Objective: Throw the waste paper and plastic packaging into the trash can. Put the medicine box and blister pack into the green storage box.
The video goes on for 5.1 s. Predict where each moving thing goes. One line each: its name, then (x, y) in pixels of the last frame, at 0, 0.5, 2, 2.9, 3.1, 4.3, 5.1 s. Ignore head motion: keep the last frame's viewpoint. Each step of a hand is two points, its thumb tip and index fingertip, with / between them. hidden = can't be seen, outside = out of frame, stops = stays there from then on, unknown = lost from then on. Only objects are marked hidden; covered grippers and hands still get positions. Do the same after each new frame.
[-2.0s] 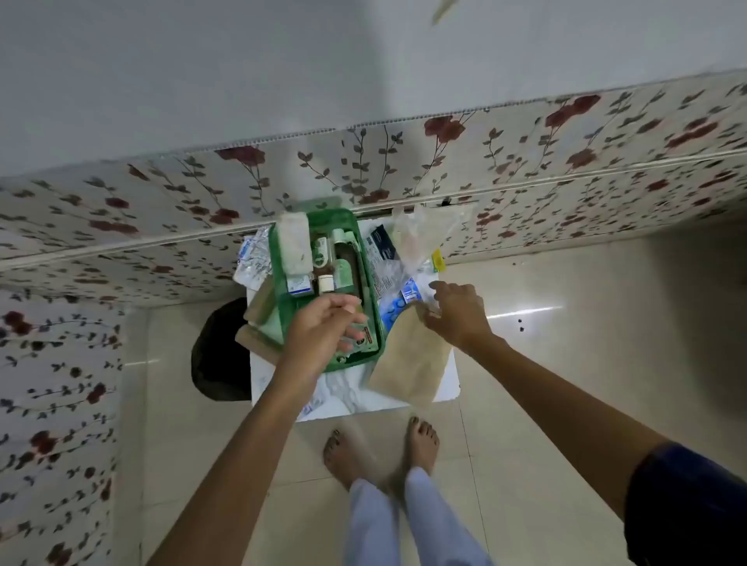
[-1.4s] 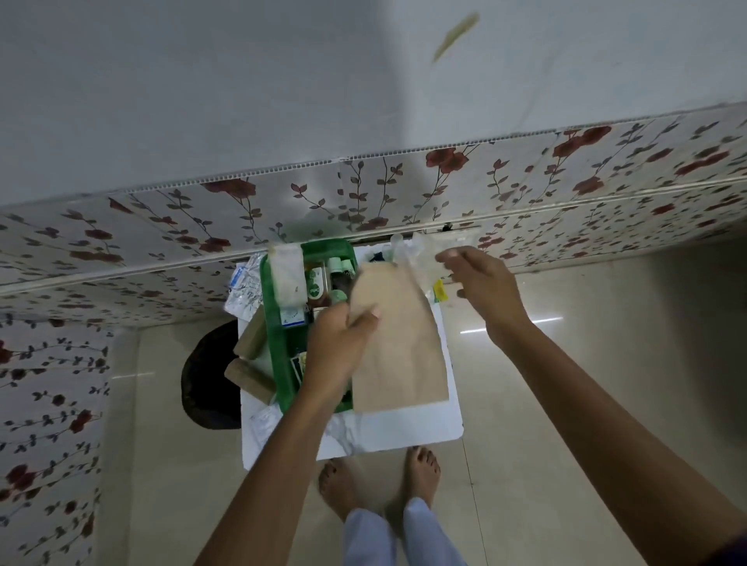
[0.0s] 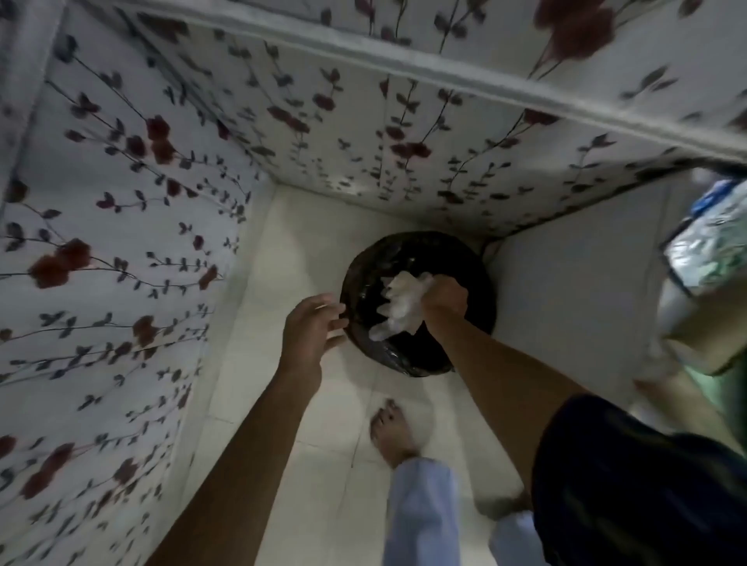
brown paper sheet: (403, 286) (433, 306) (556, 360) stops
light blue blister pack with silver back: (716, 511) (716, 511) (690, 531) outside outside outside outside
cardboard tube: (683, 408) (683, 408) (683, 408) (683, 408) (683, 408) (683, 408) (692, 381)
left hand: (339, 308)/(340, 297) (382, 292)/(392, 281) (715, 558)/(679, 530) outside outside outside outside
right hand: (432, 289)/(434, 293) (431, 300)/(427, 297) outside outside outside outside outside

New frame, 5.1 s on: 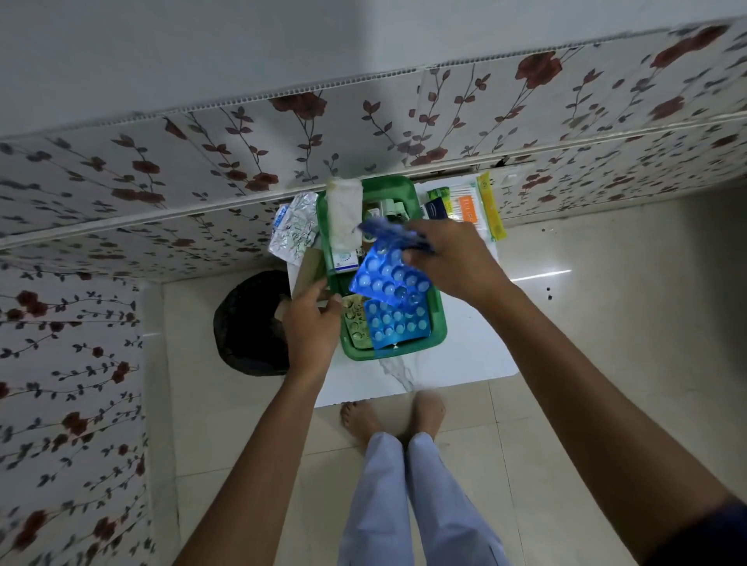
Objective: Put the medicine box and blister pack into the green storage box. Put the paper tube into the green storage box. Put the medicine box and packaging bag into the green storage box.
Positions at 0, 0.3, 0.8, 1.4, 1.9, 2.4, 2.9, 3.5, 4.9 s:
blue blister pack: (389, 275) (396, 313) (396, 313) (396, 313) (396, 313) (396, 313) (396, 313) hidden hidden
narrow blue blister strip: (392, 233) (377, 260) (374, 311) hidden hidden hidden hidden hidden hidden
cardboard tube: (286, 310) (307, 322) (304, 320) (228, 314) (363, 256) (359, 255) (356, 266) (353, 280) (353, 280)
cardboard tube: (308, 272) (308, 272) (305, 275) (351, 268) (392, 262) (389, 268) stops
navy and white medicine box: (435, 210) (435, 210) (435, 210) (435, 210) (435, 210) (439, 228) (455, 208) (380, 322) (382, 311)
white gauze roll: (344, 214) (344, 214) (344, 214) (344, 214) (344, 214) (344, 214) (344, 214) (344, 214) (376, 223)
left hand: (337, 295)/(334, 278) (289, 315)/(290, 293) (305, 308)/(295, 315) (213, 306)/(205, 299) (364, 261)/(345, 232) (364, 274)/(365, 279) (351, 259)/(351, 239) (327, 243)/(327, 226) (351, 233)/(380, 200)
right hand: (407, 245)/(399, 235) (402, 267)/(386, 259) (334, 255)/(301, 246) (291, 293)/(275, 278) (393, 254)/(413, 238) (459, 235)/(465, 223) (496, 215)/(486, 210) (411, 303)/(398, 289) (457, 214)/(485, 207)

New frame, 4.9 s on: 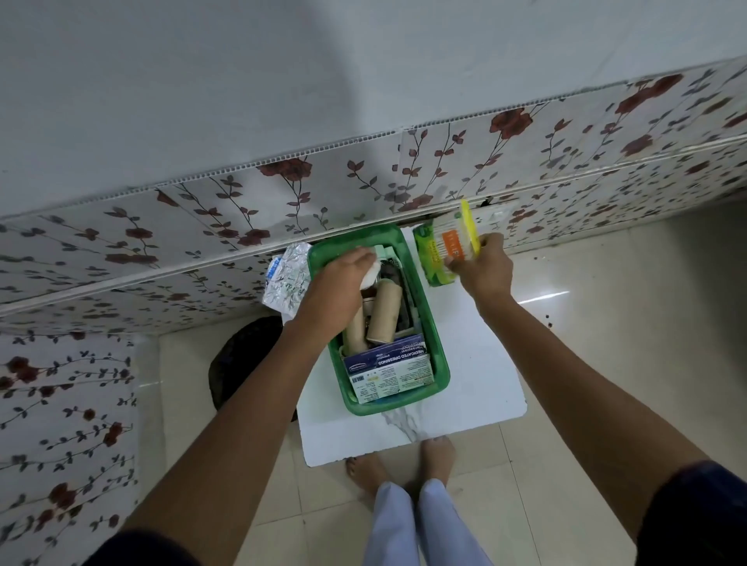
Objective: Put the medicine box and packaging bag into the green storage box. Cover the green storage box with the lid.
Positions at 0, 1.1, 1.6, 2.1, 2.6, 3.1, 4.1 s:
yellow-green cotton swab bag: (448, 245) (348, 268) (351, 267) (338, 267) (350, 262) stops
silver foil packet: (287, 279) (287, 279) (291, 271) (276, 273) (332, 309) (382, 373) (348, 381)
green storage box: (378, 320) (378, 320) (378, 320) (378, 320) (378, 320) (378, 320) (325, 320)
left hand: (345, 282)/(371, 247) (330, 291)/(338, 264) (263, 275)/(261, 256) (266, 279)/(264, 285) (310, 313)/(306, 300) (334, 331)/(324, 304) (276, 341)/(280, 340)
right hand: (448, 257)/(475, 248) (380, 296)/(368, 273) (361, 262)/(351, 246) (344, 244)/(328, 240) (368, 295)/(373, 240) (429, 353)/(419, 354) (424, 311)/(427, 307)

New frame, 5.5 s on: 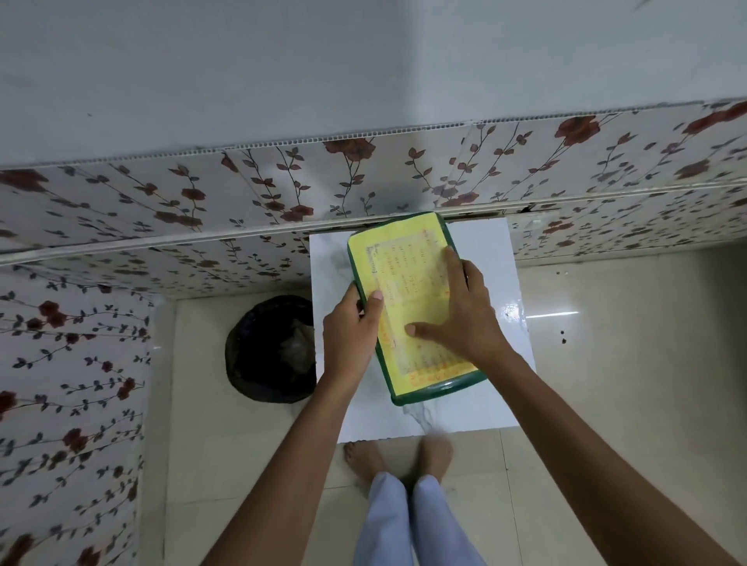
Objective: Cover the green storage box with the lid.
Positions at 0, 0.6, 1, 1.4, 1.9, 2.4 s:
left hand: (379, 289)/(379, 287) (356, 224)/(353, 244) (351, 225)/(352, 244) (361, 283)/(369, 312) (367, 317)/(373, 337) (367, 314)/(372, 333)
right hand: (403, 324)/(447, 249) (425, 199)/(436, 223) (427, 199)/(433, 231) (460, 269)/(459, 294) (474, 296)/(463, 321) (476, 295)/(465, 321)

